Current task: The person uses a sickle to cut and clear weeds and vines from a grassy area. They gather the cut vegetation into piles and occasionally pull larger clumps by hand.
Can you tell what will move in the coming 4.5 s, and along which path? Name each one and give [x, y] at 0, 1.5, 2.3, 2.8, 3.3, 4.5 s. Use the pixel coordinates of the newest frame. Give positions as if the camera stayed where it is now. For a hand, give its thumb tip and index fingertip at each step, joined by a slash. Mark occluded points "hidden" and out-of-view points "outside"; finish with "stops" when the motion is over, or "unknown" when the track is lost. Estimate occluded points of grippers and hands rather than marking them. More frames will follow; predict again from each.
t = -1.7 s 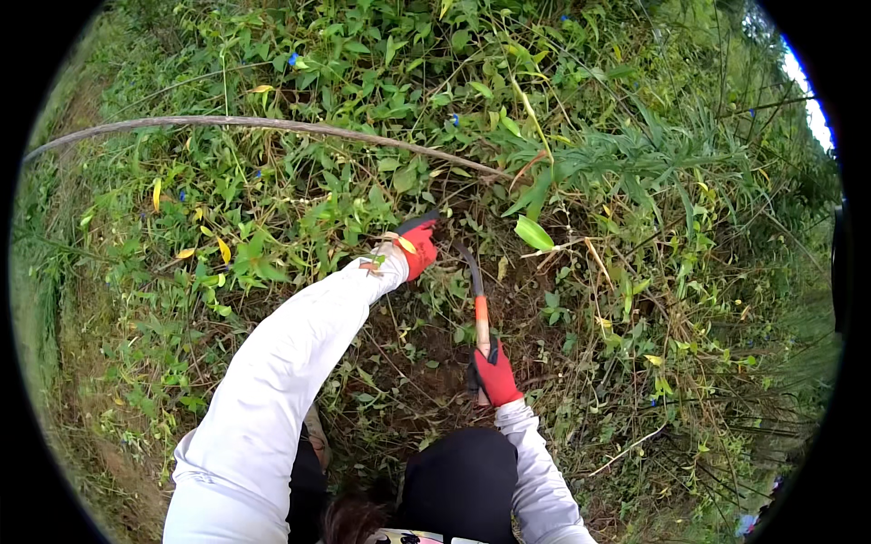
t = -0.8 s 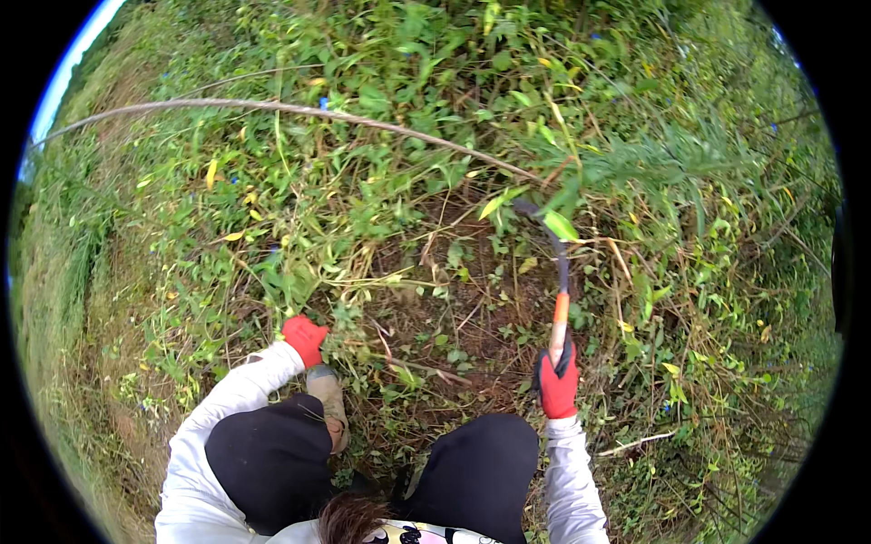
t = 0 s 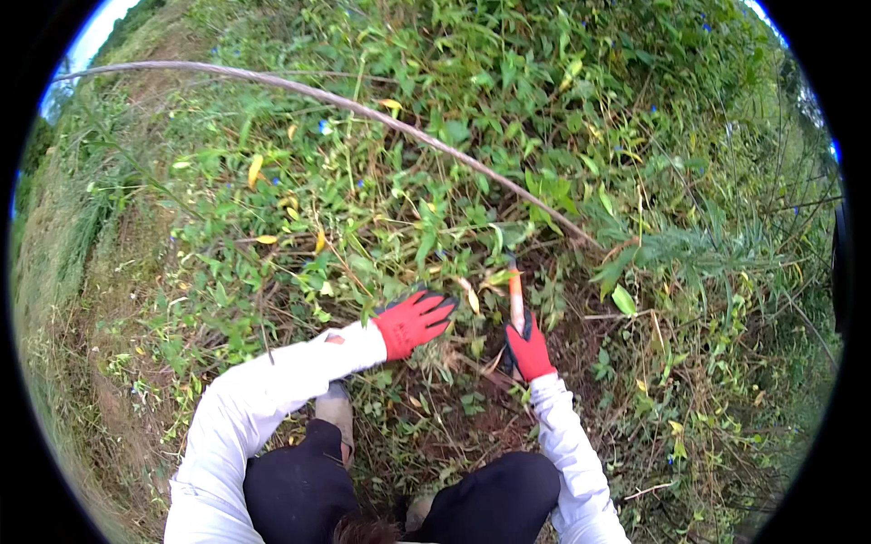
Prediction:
sickle with orange and wood handle: [514, 283] [528, 355] [592, 368] [462, 310] [488, 328] [463, 437]
tangled bundle of leafy vines: [401, 265] [426, 291] [436, 310] [397, 315] [387, 340] [357, 352]
left hand: [414, 338]/[453, 320] [420, 318]/[426, 306] [416, 329]/[423, 315] [398, 335]/[402, 313] [362, 373]/[379, 355] [331, 397]/[341, 380]
right hand: [514, 328]/[530, 314] [529, 406]/[542, 388] [570, 420]/[571, 413] [478, 358]/[489, 347] [486, 380]/[492, 365] [489, 451]/[497, 434]

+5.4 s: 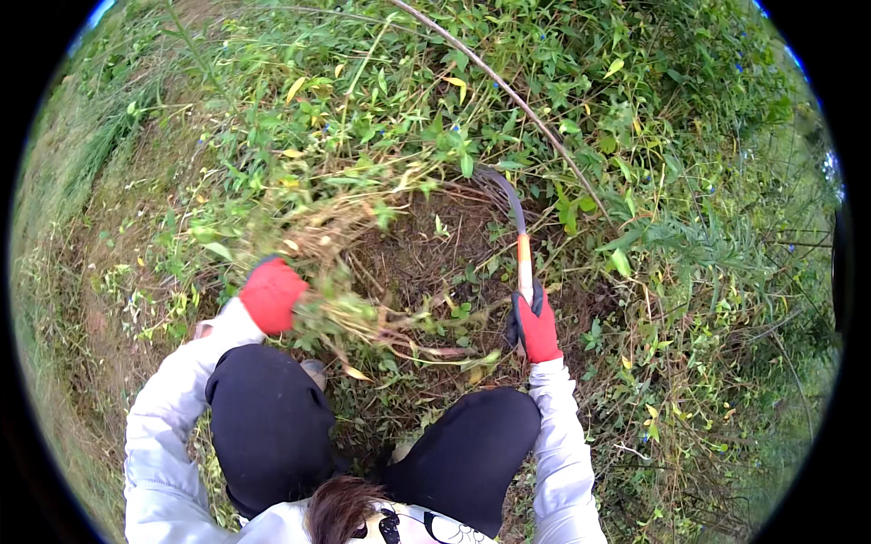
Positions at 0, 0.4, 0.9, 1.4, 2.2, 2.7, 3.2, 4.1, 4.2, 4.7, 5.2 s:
sickle with orange and wood handle: [523, 243] [525, 206] [451, 277] [446, 320] [309, 181] [393, 175] [409, 192] [389, 320] [397, 318] [388, 317] [408, 313]
tangled bundle of leafy vines: [327, 258] [298, 207] [306, 228] [292, 228] [278, 175] [332, 141] [326, 162] [292, 206] [292, 204] [292, 202] [320, 200]
left hand: [295, 311]/[297, 294] [255, 247]/[255, 236] [259, 284]/[265, 269] [226, 283]/[231, 262] [250, 269]/[272, 232] [306, 191]/[329, 140] [299, 198]/[300, 163] [244, 263]/[250, 221] [240, 267]/[249, 223] [321, 302]/[365, 246] [337, 287]/[357, 228]
right hand: [517, 297]/[525, 280] [513, 259]/[532, 244] [433, 320]/[463, 309] [417, 374]/[428, 373] [303, 245]/[325, 206] [377, 216]/[382, 222] [399, 238]/[418, 230] [375, 386]/[404, 361] [380, 379]/[405, 359] [375, 375]/[400, 351] [392, 369]/[400, 362]

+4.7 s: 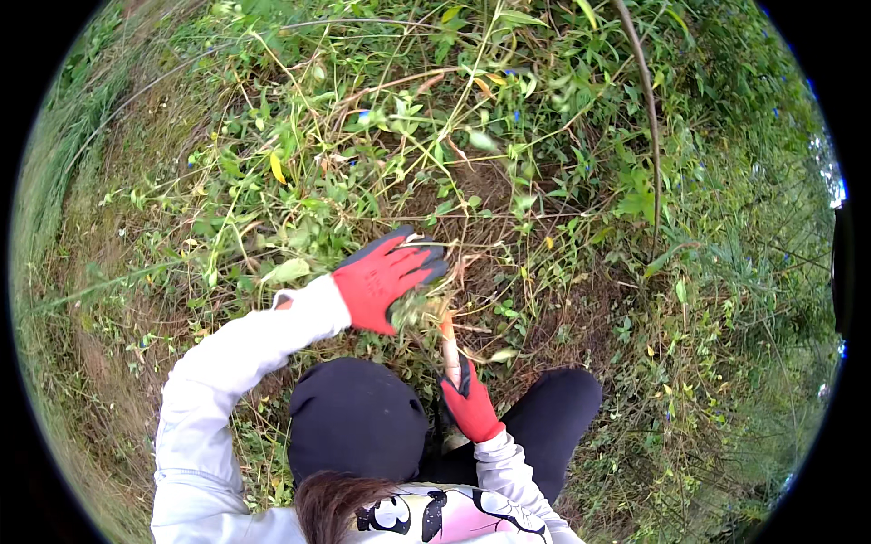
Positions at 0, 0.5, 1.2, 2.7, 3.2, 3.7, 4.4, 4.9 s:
sickle with orange and wood handle: [446, 326] [467, 322] [455, 390] [476, 322] [442, 369] [383, 243] [445, 341] [527, 228]
tangled bundle of leafy vines: [340, 218] [355, 202] [317, 227] [293, 229] [237, 261] [228, 250] [274, 259] [240, 317]
left hand: [386, 327]/[436, 267] [384, 297]/[398, 231] [329, 326]/[351, 277] [317, 329]/[338, 292] [239, 363]/[263, 326] [239, 335]/[254, 308] [310, 336]/[341, 298] [239, 381]/[243, 347]
right hand: [443, 386]/[460, 358] [459, 380]/[463, 370] [461, 449]/[477, 419] [486, 390]/[506, 354] [468, 422]/[478, 387] [407, 306]/[416, 285] [493, 386]/[490, 348] [540, 297]/[530, 285]

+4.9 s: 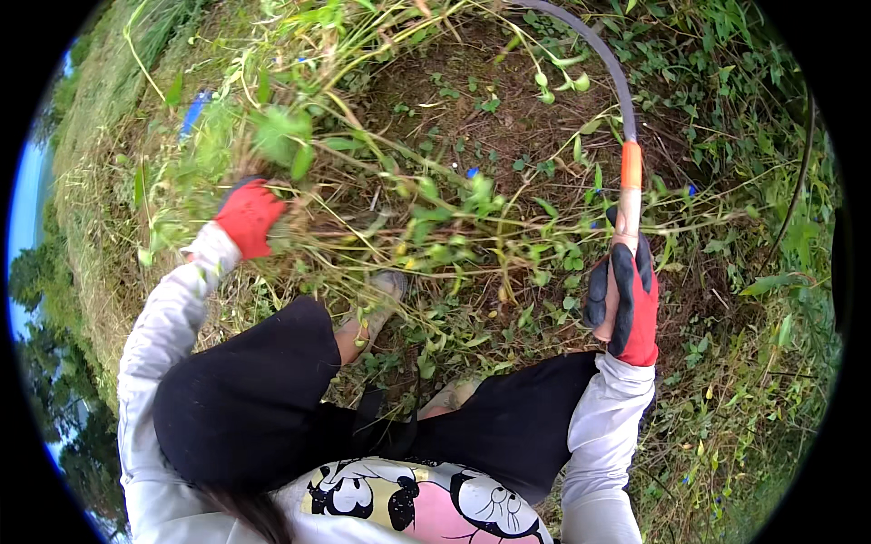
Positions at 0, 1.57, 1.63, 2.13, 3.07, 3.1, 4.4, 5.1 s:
sickle with orange and wood handle: [631, 158] [443, 163] [444, 179] [436, 203] [465, 276] [471, 264] [406, 187] [400, 248]
tangled bundle of leafy vines: [272, 170] [257, 142] [257, 142] [257, 142] [257, 142] [257, 142] [257, 142] [232, 144]
left hand: [264, 241]/[279, 208] [188, 199]/[188, 171] [174, 204]/[170, 177] [375, 200]/[403, 151] [318, 238]/[332, 217] [313, 242]/[327, 220] [348, 223]/[351, 172] [303, 184]/[305, 171]
right hand: [623, 251]/[616, 233] [441, 228]/[469, 199] [438, 248]/[469, 218] [429, 275]/[458, 245] [459, 358]/[479, 328] [461, 349]/[481, 319] [415, 242]/[435, 216] [413, 299]/[436, 273]

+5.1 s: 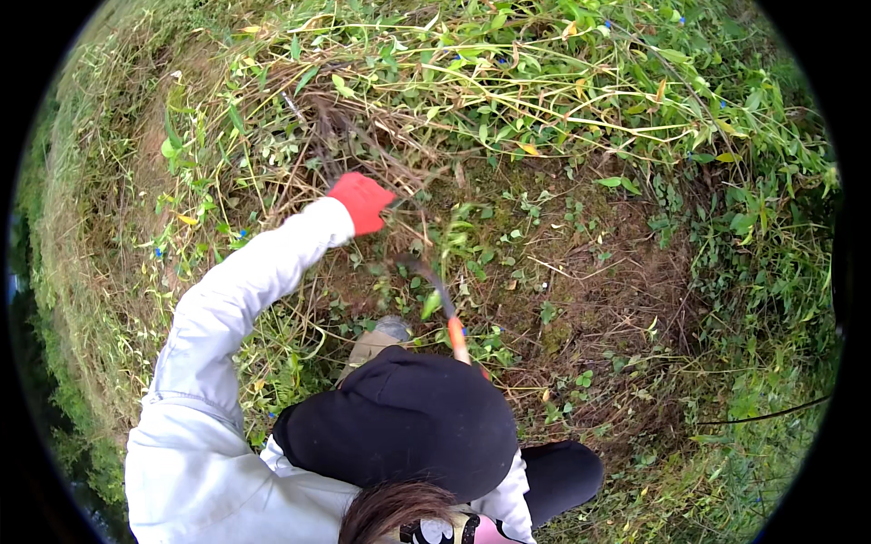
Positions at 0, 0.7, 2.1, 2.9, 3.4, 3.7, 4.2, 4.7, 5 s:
sickle with orange and wood handle: [455, 328] [411, 272] [594, 339] [619, 334] [668, 312] [666, 314] [684, 350] [632, 469] [639, 477]
tangled bundle of leafy vines: [320, 136] [307, 151] [242, 142] [317, 227] [317, 227] [317, 227] hidden hidden hidden
long curved dry branch: [769, 415] [769, 415] [769, 415] [769, 415] [769, 415] [769, 415] [809, 275] [711, 287] [761, 326]
thin yellow-green weed stem: hidden hidden [464, 302] [496, 252] [585, 235] [645, 335] [780, 352] [647, 399] [686, 481]
left hand: [376, 219]/[382, 203] [324, 300]/[348, 241] [161, 199]/[168, 152] [457, 281]/[444, 271] [487, 259]/[492, 228] [588, 290]/[633, 287] [771, 282]/[796, 292] [652, 327]/[677, 325] [695, 403]/[726, 407]
right hand: [459, 383]/[478, 361] [410, 327]/[416, 318] [584, 407]/[593, 383] [594, 412]/[609, 380] [614, 379]/[627, 346] [615, 368]/[631, 347] [629, 410]/[657, 399] [585, 508]/[597, 500] [597, 502]/[590, 497]

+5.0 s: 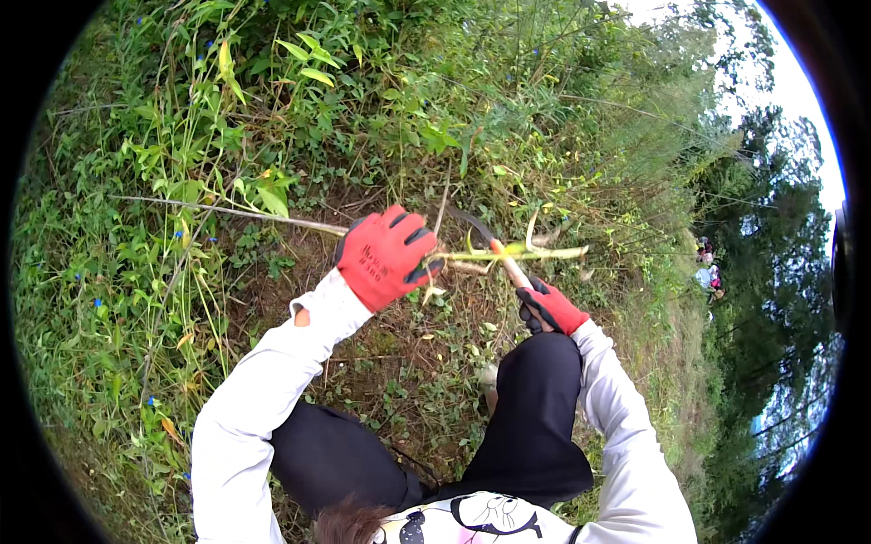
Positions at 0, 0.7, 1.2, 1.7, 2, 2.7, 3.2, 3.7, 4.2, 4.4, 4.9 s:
sickle with orange and wood handle: [498, 250] [477, 247] [452, 209] [280, 202] [365, 259] [189, 279] [233, 295] [234, 224] [310, 287] [333, 273] [316, 288]
long curved dry branch: [354, 234] [319, 258] [144, 300] [144, 300] [131, 402] hidden hidden hidden hidden hidden hidden
thin yellow-green weed stem: [497, 254] [443, 241] hidden hidden hidden hidden hidden hidden hidden hidden hidden
clump of long green weeds with yellow leaves: [184, 238] [184, 238] [184, 238] [184, 238] [175, 295] [177, 415] [166, 319] [171, 275] [194, 291] [193, 288] [225, 315]
left hand: [425, 270]/[428, 243] [399, 272]/[381, 262] [202, 410]/[186, 385] [239, 328]/[249, 285] [219, 309]/[214, 291] outside [238, 319]/[207, 258] [197, 282]/[184, 266] [214, 305]/[202, 294] [223, 303]/[207, 294] [255, 331]/[241, 326]
right hand: [521, 292]/[517, 291] [476, 292]/[483, 282] [455, 276]/[462, 246] [327, 249]/[326, 210] [408, 325]/[405, 284] [227, 320]/[229, 317] [271, 329]/[268, 318] [274, 260]/[277, 244] [344, 343]/[342, 325] [355, 329]/[357, 308] [351, 340]/[353, 304]

